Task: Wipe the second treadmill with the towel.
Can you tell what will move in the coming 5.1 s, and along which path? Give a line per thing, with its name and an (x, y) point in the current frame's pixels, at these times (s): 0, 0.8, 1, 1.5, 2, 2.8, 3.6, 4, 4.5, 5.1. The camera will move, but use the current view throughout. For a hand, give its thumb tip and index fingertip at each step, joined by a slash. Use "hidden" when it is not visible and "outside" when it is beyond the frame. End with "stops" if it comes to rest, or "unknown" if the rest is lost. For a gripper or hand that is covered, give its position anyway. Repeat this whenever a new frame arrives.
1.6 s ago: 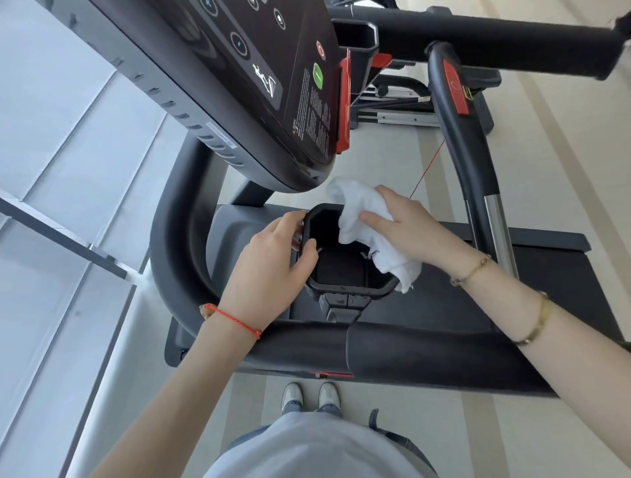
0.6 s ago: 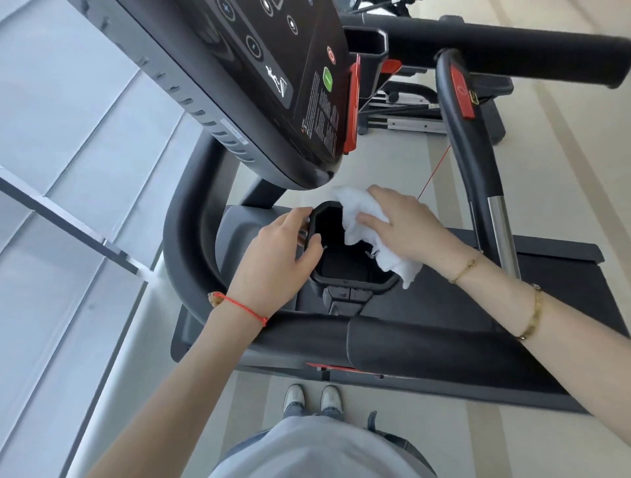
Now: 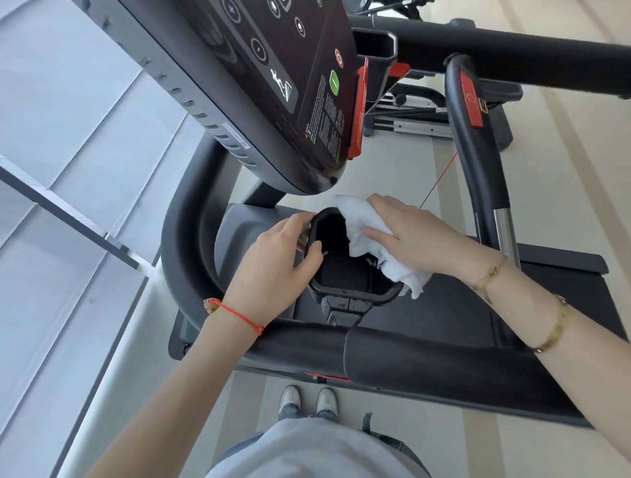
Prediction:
white towel: (375, 241) (337, 227) (354, 230) (384, 247) (384, 251) (357, 228) (350, 282) (359, 288) (361, 263) (364, 279)
left hand: (318, 241)/(316, 215) (319, 244)/(316, 223) (319, 242)/(318, 215) (317, 242)/(316, 217) (317, 240)/(317, 217) (320, 241)/(320, 216) (289, 254)/(305, 233) (290, 260)/(306, 237) (283, 238)/(301, 219) (309, 249)/(315, 219)
right hand: (362, 227)/(371, 220) (334, 218)/(333, 208) (346, 219)/(357, 217) (373, 221)/(382, 220) (376, 228)/(390, 228) (354, 224)/(355, 218) (310, 289)/(336, 302) (356, 312)/(372, 301) (301, 237)/(319, 252) (354, 314)/(355, 273)

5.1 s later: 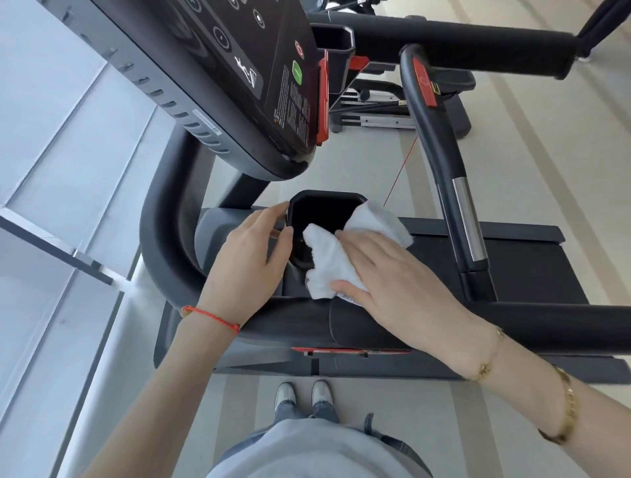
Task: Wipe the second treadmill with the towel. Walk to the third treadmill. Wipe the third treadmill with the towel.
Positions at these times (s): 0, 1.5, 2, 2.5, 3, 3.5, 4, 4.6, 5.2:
white towel: (341, 250) (344, 215) (368, 254) (423, 347) outside outside outside hidden hidden
left hand: (287, 228)/(290, 200) (292, 235)/(287, 201) (292, 237)/(291, 208) (329, 290)/(348, 266) (428, 432)/(460, 425) outside outside unknown
right hand: (335, 282)/(333, 246) (344, 214)/(352, 175) (366, 263)/(369, 221) (423, 375)/(448, 320) outside outside outside unknown

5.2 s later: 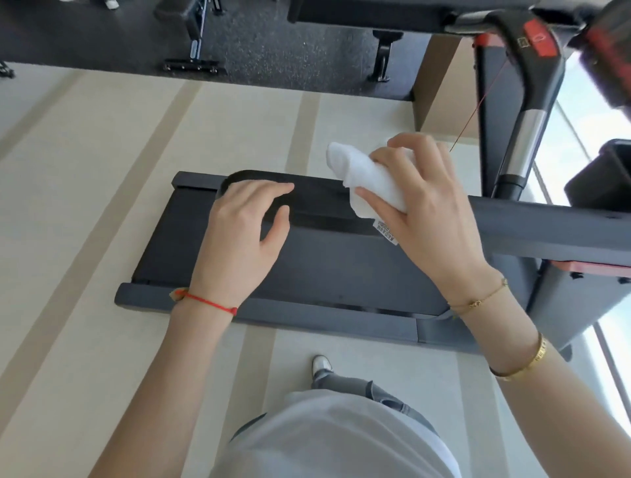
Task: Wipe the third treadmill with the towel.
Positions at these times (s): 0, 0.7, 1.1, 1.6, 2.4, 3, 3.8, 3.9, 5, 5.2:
white towel: (367, 179) (348, 181) (319, 175) (282, 180) (259, 168) (252, 180) (321, 183) (356, 185) (388, 186) (372, 192)
left hand: (279, 208)/(289, 189) (254, 184)/(260, 166) (237, 182)/(243, 165) (228, 182)/(237, 168) (227, 182)/(237, 170) (228, 182)/(233, 177) (271, 181)/(281, 171) (291, 184)/(299, 174) (348, 183)/(349, 183) (319, 185)/(325, 181)
right hand: (366, 179)/(381, 165) (360, 164)/(352, 172) (323, 162)/(335, 182) (283, 170)/(293, 174) (259, 157)/(277, 179) (251, 176)/(262, 163) (329, 175)/(338, 173) (364, 177)/(370, 177) (396, 177)/(405, 189) (369, 203)/(382, 176)

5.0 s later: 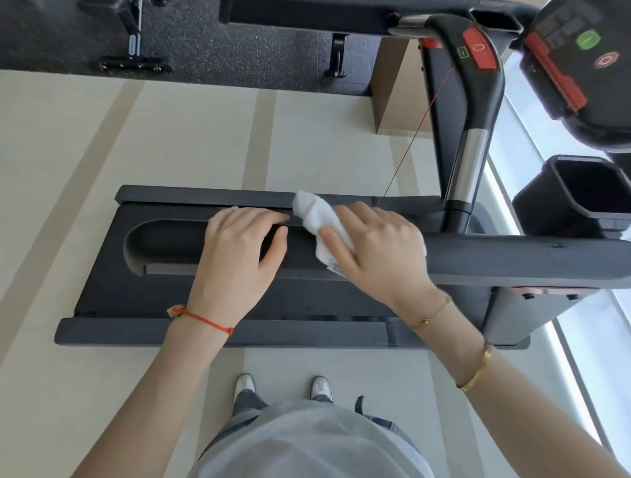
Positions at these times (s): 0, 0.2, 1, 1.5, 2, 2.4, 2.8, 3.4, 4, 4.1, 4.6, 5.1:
white towel: (325, 229) (307, 236) (260, 226) (189, 220) (206, 220) (185, 227) (327, 229) (483, 236) (493, 240) (498, 240) (461, 246) (460, 243)
left hand: (278, 229)/(281, 226) (243, 234)/(252, 226) (170, 239)/(179, 216) (129, 242)/(141, 217) (126, 244)/(139, 218) (147, 238)/(158, 221) (261, 233)/(270, 225) (430, 242)/(427, 235) (435, 235)/(433, 234) (437, 234)/(434, 234) (434, 235)/(422, 250) (431, 235)/(422, 246)
right hand: (331, 221)/(346, 228) (304, 250)/(318, 216) (247, 198)/(272, 225) (187, 205)/(212, 222) (213, 196)/(235, 223) (185, 225)/(206, 210) (338, 222)/(346, 224) (498, 221)/(506, 243) (504, 214)/(522, 241) (511, 221)/(526, 244) (463, 249)/(465, 230) (470, 241)/(467, 230)

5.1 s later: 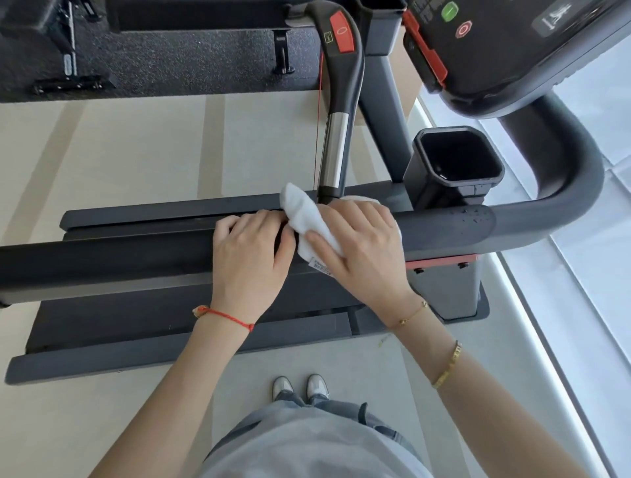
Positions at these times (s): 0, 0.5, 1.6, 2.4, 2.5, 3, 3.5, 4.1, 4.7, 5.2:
white towel: (312, 227) (416, 215) (515, 150) (443, 154) (437, 154) (427, 154) (461, 145) (470, 165) (427, 150) (470, 164)
left hand: (281, 223)/(280, 235) (340, 216)/(345, 214) (436, 162)/(421, 146) (435, 162)/(421, 160) (434, 162)/(420, 168) (439, 158)/(425, 159) (439, 159)/(430, 144) (438, 158)/(426, 140) (437, 160)/(425, 153) (435, 161)/(427, 142)
right hand: (315, 224)/(322, 212) (423, 212)/(426, 204) (529, 137)/(524, 145) (439, 151)/(420, 120) (430, 148)/(411, 123) (424, 143)/(410, 124) (467, 155)/(469, 115) (470, 161)/(475, 145) (426, 145)/(413, 123) (473, 157)/(476, 147)

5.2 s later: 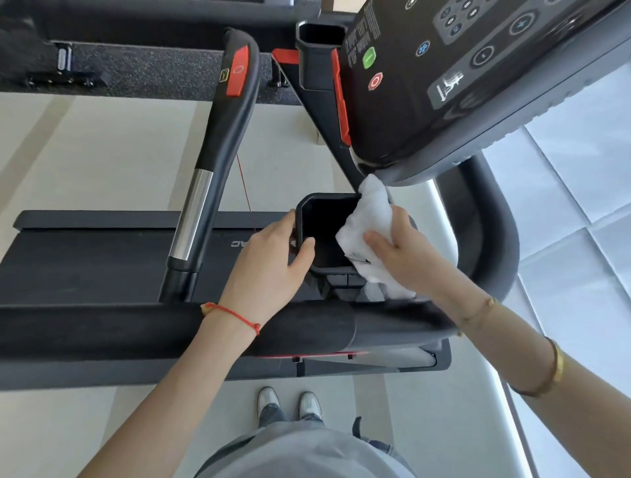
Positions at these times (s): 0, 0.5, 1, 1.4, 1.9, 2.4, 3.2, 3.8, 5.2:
white towel: (368, 237) (370, 237) (373, 255) (333, 267) (328, 264) (361, 246) (331, 217) (339, 223) (338, 220)
left hand: (311, 235)/(309, 210) (312, 233)/(312, 212) (299, 223)/(305, 216) (284, 223)/(295, 228) (287, 220)/(301, 222) (308, 236)/(308, 213) (311, 239)/(306, 217) (309, 240)/(313, 214) (311, 239)/(311, 209)
right hand: (366, 231)/(379, 216) (365, 226)/(379, 226) (380, 264)/(382, 226) (326, 275)/(343, 262) (323, 272)/(346, 265) (365, 256)/(388, 224) (336, 220)/(334, 180) (346, 226)/(344, 178) (339, 218)/(347, 179)

